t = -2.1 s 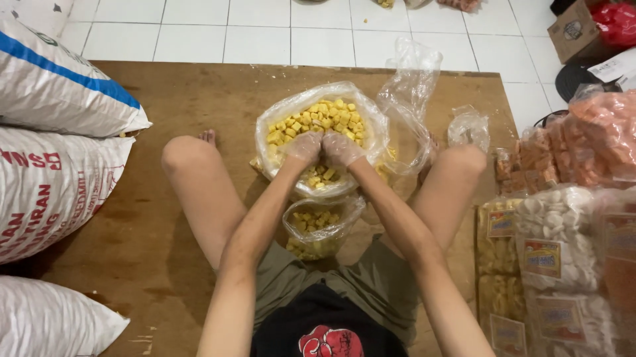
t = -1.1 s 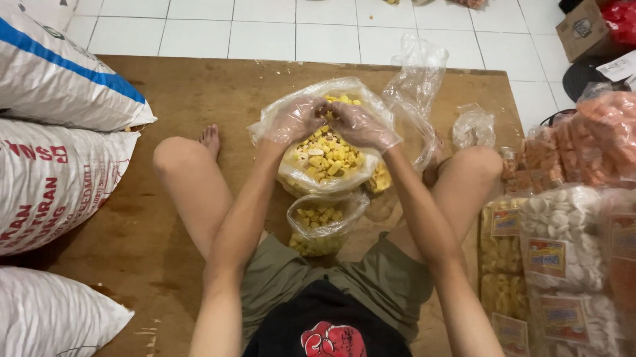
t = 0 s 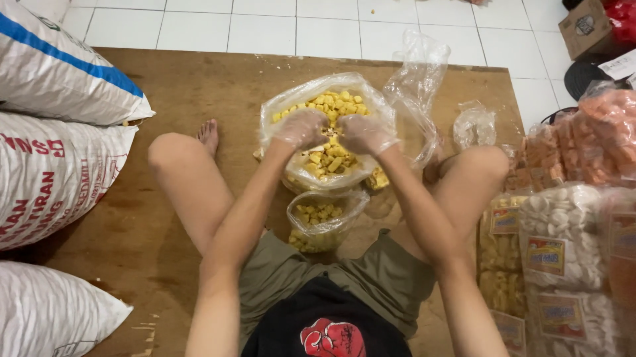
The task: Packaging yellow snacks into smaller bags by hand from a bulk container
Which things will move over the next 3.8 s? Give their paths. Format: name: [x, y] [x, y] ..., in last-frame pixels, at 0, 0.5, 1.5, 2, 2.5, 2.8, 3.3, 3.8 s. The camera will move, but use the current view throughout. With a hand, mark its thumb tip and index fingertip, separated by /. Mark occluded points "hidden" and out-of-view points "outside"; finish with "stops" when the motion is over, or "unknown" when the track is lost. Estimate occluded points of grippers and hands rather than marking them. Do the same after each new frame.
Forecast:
handful of yellow snack cubes: hidden hidden [332, 154] [323, 175] hidden hidden hidden hidden
handful of yellow snack cubes: hidden hidden hidden hidden hidden hidden [324, 129] [337, 156]
left hand: [327, 142]/[327, 132] [322, 136]/[319, 131] [328, 168]/[324, 150] [321, 187]/[321, 178] [306, 150]/[310, 147] [309, 147]/[307, 145] [321, 132]/[315, 130] [336, 176]/[329, 168]
right hand: [335, 142]/[337, 135] [324, 140]/[327, 145] [336, 178]/[332, 168] [333, 205]/[330, 201] [338, 157]/[341, 157] [316, 163]/[319, 161] [329, 135]/[329, 135] [335, 182]/[337, 176]

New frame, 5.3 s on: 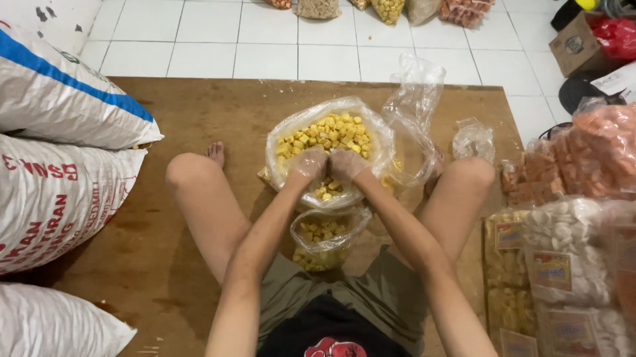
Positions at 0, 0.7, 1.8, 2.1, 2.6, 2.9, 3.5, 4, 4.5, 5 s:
handful of yellow snack cubes: hidden [330, 152] [336, 200] [333, 201] hidden hidden hidden hidden hidden hidden
handful of yellow snack cubes: hidden hidden hidden hidden hidden hidden hidden [332, 157] [335, 181] [332, 201]
left hand: [324, 169]/[321, 163] [328, 165]/[324, 154] [333, 225]/[335, 219] [327, 219]/[331, 209] [322, 177]/[319, 162] [319, 180]/[318, 173] [321, 165]/[320, 166] [329, 169]/[326, 161] [333, 199]/[327, 186] [326, 216]/[327, 203]
right hand: [330, 174]/[334, 172] [328, 170]/[328, 154] [341, 226]/[340, 218] [343, 229]/[341, 222] [338, 173]/[341, 165] [327, 176]/[330, 174] [328, 174]/[330, 168] [327, 173]/[335, 165] [333, 201]/[335, 195] [338, 228]/[336, 221]

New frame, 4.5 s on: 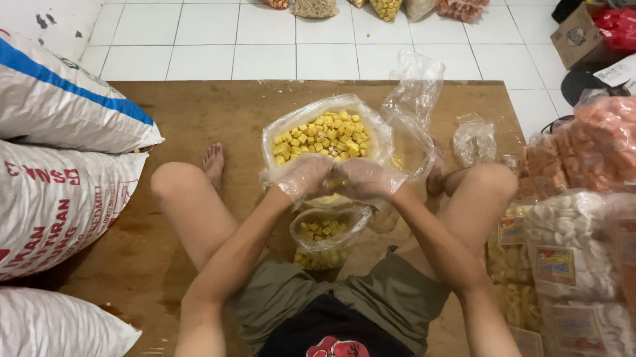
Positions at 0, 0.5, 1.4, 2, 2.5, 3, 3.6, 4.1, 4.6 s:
handful of yellow snack cubes: [335, 178] [333, 199] hidden hidden hidden hidden hidden hidden hidden
handful of yellow snack cubes: hidden hidden hidden [329, 146] [329, 199] [332, 203] hidden hidden hidden
left hand: [334, 197]/[328, 184] [327, 214]/[328, 201] [318, 159]/[317, 163] [327, 154]/[323, 152] [330, 215]/[324, 207] [326, 218]/[318, 208] [320, 181]/[315, 171] [325, 167]/[319, 169] [323, 165]/[324, 168]
right hand: [334, 198]/[336, 193] [339, 226]/[337, 219] [328, 171]/[328, 168] [330, 152]/[329, 151] [337, 218]/[331, 200] [334, 224]/[331, 210] [336, 181]/[334, 170] [326, 182]/[329, 176] [328, 175]/[329, 174]

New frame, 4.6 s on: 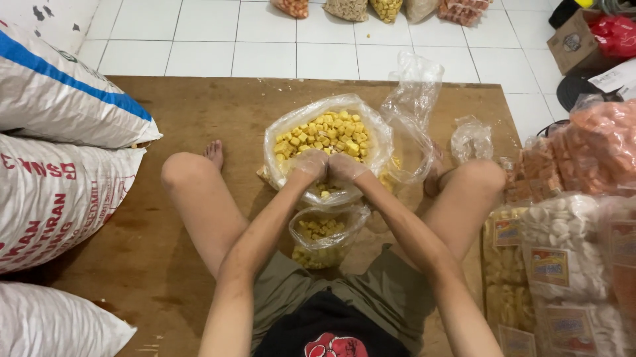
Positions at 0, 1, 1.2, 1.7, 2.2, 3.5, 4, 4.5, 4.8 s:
handful of yellow snack cubes: hidden [331, 170] [331, 185] hidden hidden hidden hidden hidden hidden
left hand: [323, 163]/[324, 167] [333, 176]/[330, 169] [330, 188]/[330, 177] [317, 171]/[313, 157] [331, 168]/[330, 174] [338, 201]/[336, 194] [335, 196]/[333, 182] [324, 171]/[321, 169] [322, 158]/[322, 163]
right hand: [327, 174]/[328, 173] [339, 187]/[328, 176] [343, 204]/[330, 196] [345, 162]/[348, 153] [337, 174]/[336, 173] [330, 189]/[328, 189] [330, 192]/[330, 180] [324, 170]/[329, 168] [324, 167]/[327, 167]

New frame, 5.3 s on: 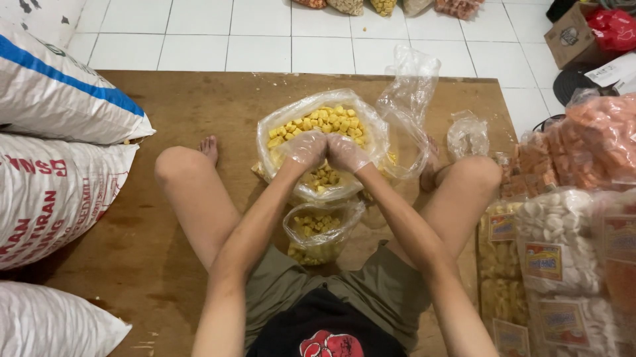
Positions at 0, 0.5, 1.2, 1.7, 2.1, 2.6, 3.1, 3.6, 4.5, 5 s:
handful of yellow snack cubes: [327, 151] [326, 148] [324, 183] hidden hidden hidden hidden hidden hidden hidden
handful of yellow snack cubes: hidden hidden hidden hidden hidden [313, 150] [326, 127] [329, 193] hidden hidden
left hand: [319, 155]/[319, 154] [322, 154]/[317, 151] [322, 197]/[316, 203] [316, 180]/[304, 180] [311, 165]/[304, 161] [311, 154]/[309, 153] [327, 136]/[322, 126] [331, 193]/[322, 188] [313, 159]/[309, 153] [323, 151]/[318, 160]
right hand: [324, 153]/[325, 152] [327, 152]/[328, 147] [326, 205]/[330, 197] [333, 209]/[333, 203] [325, 178]/[327, 168] [307, 164]/[315, 155] [322, 138]/[326, 126] [336, 207]/[334, 199] [326, 159]/[321, 147] [317, 179]/[318, 164]

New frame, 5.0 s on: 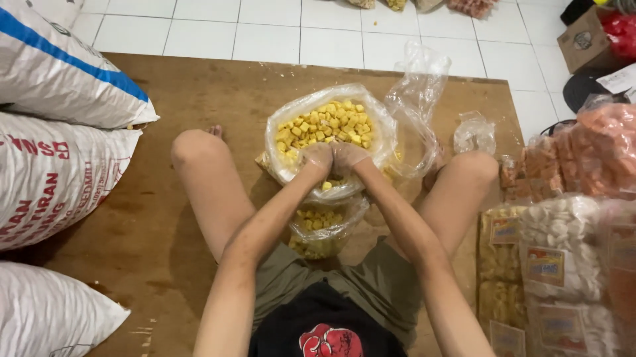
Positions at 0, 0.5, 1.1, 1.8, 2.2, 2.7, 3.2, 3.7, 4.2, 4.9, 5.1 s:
handful of yellow snack cubes: hidden hidden hidden [341, 121] [339, 142] [338, 160] hidden hidden hidden hidden hidden
handful of yellow snack cubes: hidden hidden hidden hidden hidden hidden hidden hidden [339, 140] [343, 166] [338, 178]
left hand: [329, 147]/[323, 156] [326, 152]/[323, 153] [329, 164]/[331, 152] [340, 136]/[339, 126] [347, 154]/[340, 148] [333, 169]/[334, 163] [322, 156]/[325, 159] [324, 155]/[324, 154] [331, 147]/[332, 142] [349, 173]/[350, 172] [343, 192]/[337, 187]
right hand: [323, 176]/[325, 160] [321, 180]/[325, 166] [328, 154]/[330, 146] [337, 130]/[332, 110] [336, 150]/[332, 139] [345, 171]/[338, 167] [336, 169]/[336, 164] [330, 171]/[333, 169] [335, 147]/[341, 146] [341, 180]/[342, 179] [341, 199]/[343, 197]

